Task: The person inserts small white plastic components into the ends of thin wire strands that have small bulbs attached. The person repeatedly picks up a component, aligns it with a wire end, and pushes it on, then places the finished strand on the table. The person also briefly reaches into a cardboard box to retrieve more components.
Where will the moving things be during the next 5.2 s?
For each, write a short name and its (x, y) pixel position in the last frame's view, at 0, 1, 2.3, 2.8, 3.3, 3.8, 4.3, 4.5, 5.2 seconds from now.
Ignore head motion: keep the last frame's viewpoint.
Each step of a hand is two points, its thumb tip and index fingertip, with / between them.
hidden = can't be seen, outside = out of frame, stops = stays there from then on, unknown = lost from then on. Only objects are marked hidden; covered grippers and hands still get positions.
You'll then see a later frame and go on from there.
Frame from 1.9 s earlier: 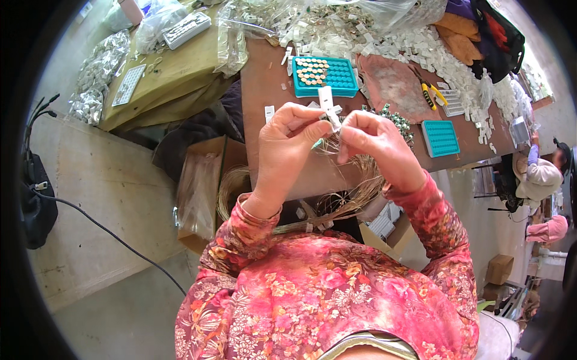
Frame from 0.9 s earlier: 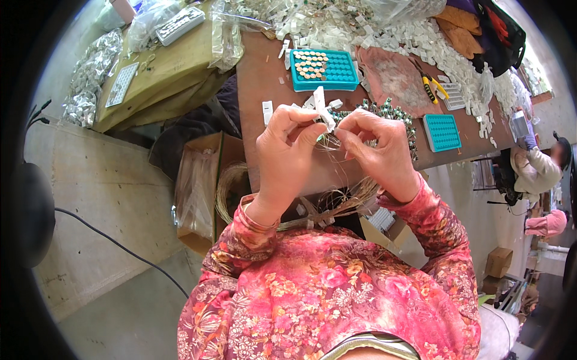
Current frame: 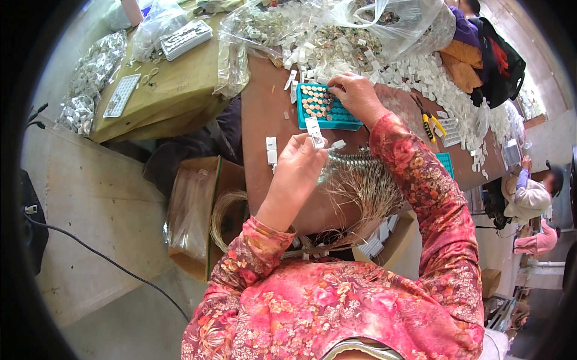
white plastic battery case: (316, 135) (319, 135) (332, 139) (325, 138) (324, 137) (325, 137) stops
left hand: (305, 138)/(310, 136) (310, 140)/(310, 134) (321, 143)/(324, 141) (315, 142)/(319, 137) (312, 139)/(315, 135) (314, 139)/(316, 137) (316, 141)/(317, 137) stops
right hand: (332, 89)/(331, 85) (338, 99)/(338, 93) (336, 145)/(333, 135) (340, 101)/(339, 95) (329, 96)/(330, 93) (331, 98)/(331, 91) (339, 129)/(340, 123) (336, 142)/(339, 136) (336, 150)/(335, 141)

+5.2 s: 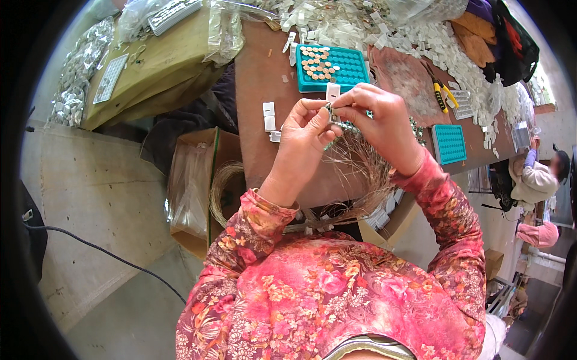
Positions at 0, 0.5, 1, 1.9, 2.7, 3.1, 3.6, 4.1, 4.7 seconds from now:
white plastic battery case: (333, 101) (341, 111) (360, 110) (359, 126) (357, 127) (358, 121) (356, 126) (334, 109) (342, 114)
left hand: (321, 107)/(323, 103) (325, 116)/(332, 105) (354, 127)/(350, 116) (349, 120)/(352, 113) (341, 118)/(353, 112) (349, 126)/(353, 117) (334, 123)/(349, 114) (322, 110)/(322, 103) (328, 115)/(328, 106)
right hand: (341, 115)/(340, 105) (355, 112)/(354, 90) (380, 102)/(371, 90) (364, 119)/(365, 109) (361, 135)/(357, 115) (361, 130)/(359, 114) (360, 135)/(361, 119) (406, 103)/(404, 98) (413, 93)/(410, 93)

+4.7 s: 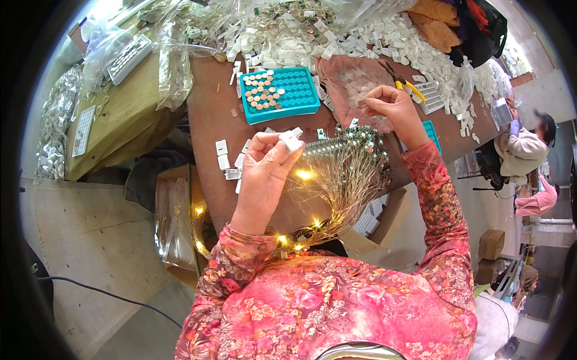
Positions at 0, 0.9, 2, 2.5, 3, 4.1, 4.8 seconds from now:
white plastic battery case: (290, 141) (299, 149) (304, 156) (305, 159) (249, 225) (288, 275) hidden
white plastic battery case: (223, 154) (223, 154) (223, 154) (223, 154) (223, 154) (223, 154) (224, 134)
wire strand with small circuit board: hidden hidden hidden hidden hidden (391, 230) (344, 191)
left hand: (276, 145)/(274, 136) (285, 146)/(290, 139) (291, 149)/(299, 143) (292, 152)/(298, 145) (248, 231)/(237, 205) (283, 272)/(287, 267) (226, 140)/(217, 137)
right hand: (369, 99)/(366, 100) (308, 142)/(308, 138) (316, 150)/(317, 147) (318, 156)/(318, 155) (360, 255)/(344, 233) (392, 237)/(372, 217) (351, 194)/(347, 178)

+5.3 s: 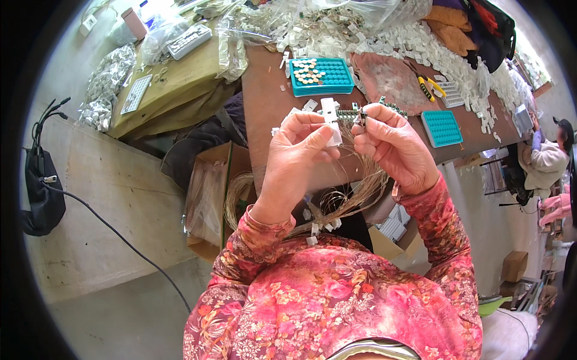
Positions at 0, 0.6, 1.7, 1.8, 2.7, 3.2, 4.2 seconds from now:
white plastic battery case: (331, 121) (335, 122) (278, 118) (279, 118) (279, 112) (275, 109) (280, 103)
wire strand with small circuit board: (362, 118) (371, 127) (415, 149) (416, 151) hidden hidden hidden
left hand: (321, 127)/(324, 120) (324, 128)/(333, 115) (282, 127)/(278, 119) (279, 128)/(274, 120) (278, 121)/(272, 114) (274, 114)/(267, 101) (333, 230)/(339, 209)
right hand: (375, 118)/(362, 111) (382, 122)/(366, 121) (427, 161)/(420, 147) (429, 166)/(423, 152) (362, 227)/(353, 225) (370, 227)/(354, 229) (370, 204)/(337, 212)

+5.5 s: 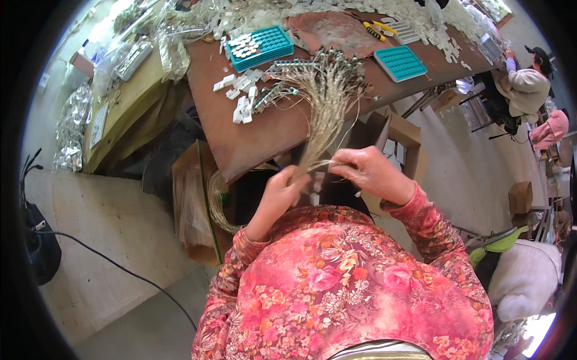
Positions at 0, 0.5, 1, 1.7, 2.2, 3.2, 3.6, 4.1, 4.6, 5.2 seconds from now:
bundle of copper wire light strands: (328, 103) (323, 106) (325, 98) (327, 88) (342, 95) (249, 88) (251, 100) (266, 109) stops
wire strand with small circuit board: hidden hidden hidden hidden hidden hidden hidden hidden (319, 70) (345, 59)
small heap of white plastic cases: (245, 94) (245, 94) (245, 94) (245, 94) (265, 83) (302, 69) stops
left hand: (306, 178)/(305, 181) (305, 186)/(301, 180) (321, 197)/(310, 187) (233, 144)/(204, 106) (266, 130)/(259, 83) (183, 146)/(200, 125) (193, 151)/(197, 132) (217, 160)/(198, 146) (196, 137)/(192, 122) (304, 65)/(303, 58)
right hand: (336, 170)/(333, 165) (344, 161)/(329, 152) (340, 105)/(303, 113) (326, 108)/(318, 118) (345, 154)/(331, 162) (244, 117)/(234, 130) (253, 122)/(249, 128) (316, 94)/(311, 86) (325, 69)/(320, 63) (353, 55)/(348, 51)

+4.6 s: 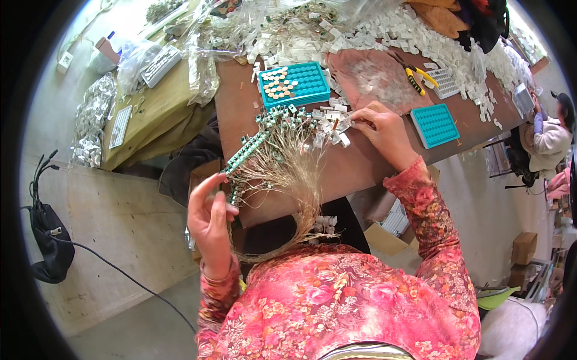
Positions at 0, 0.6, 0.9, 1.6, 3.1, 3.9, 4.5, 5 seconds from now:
white plastic battery case: hidden hidden (341, 109) (302, 123) (313, 123) (328, 127) (287, 110) (292, 116)
wire strand with small circuit board: (352, 123) (381, 123) (378, 113) (370, 134) (344, 132) (327, 134) (297, 130) (301, 140)
left hand: (221, 192)/(217, 174) (337, 113)/(337, 103) (339, 110)/(340, 102) (287, 99)/(301, 87) (311, 136)/(308, 124) (322, 136)/(318, 126) (288, 119)/(282, 112) (297, 129)/(284, 124)
right hand: (358, 124)/(355, 116) (390, 120)/(385, 113) (389, 109)/(382, 109) (365, 136)/(358, 125) (350, 130)/(341, 126) (334, 143)/(333, 140) (310, 136)/(308, 143) (306, 140)/(307, 141)

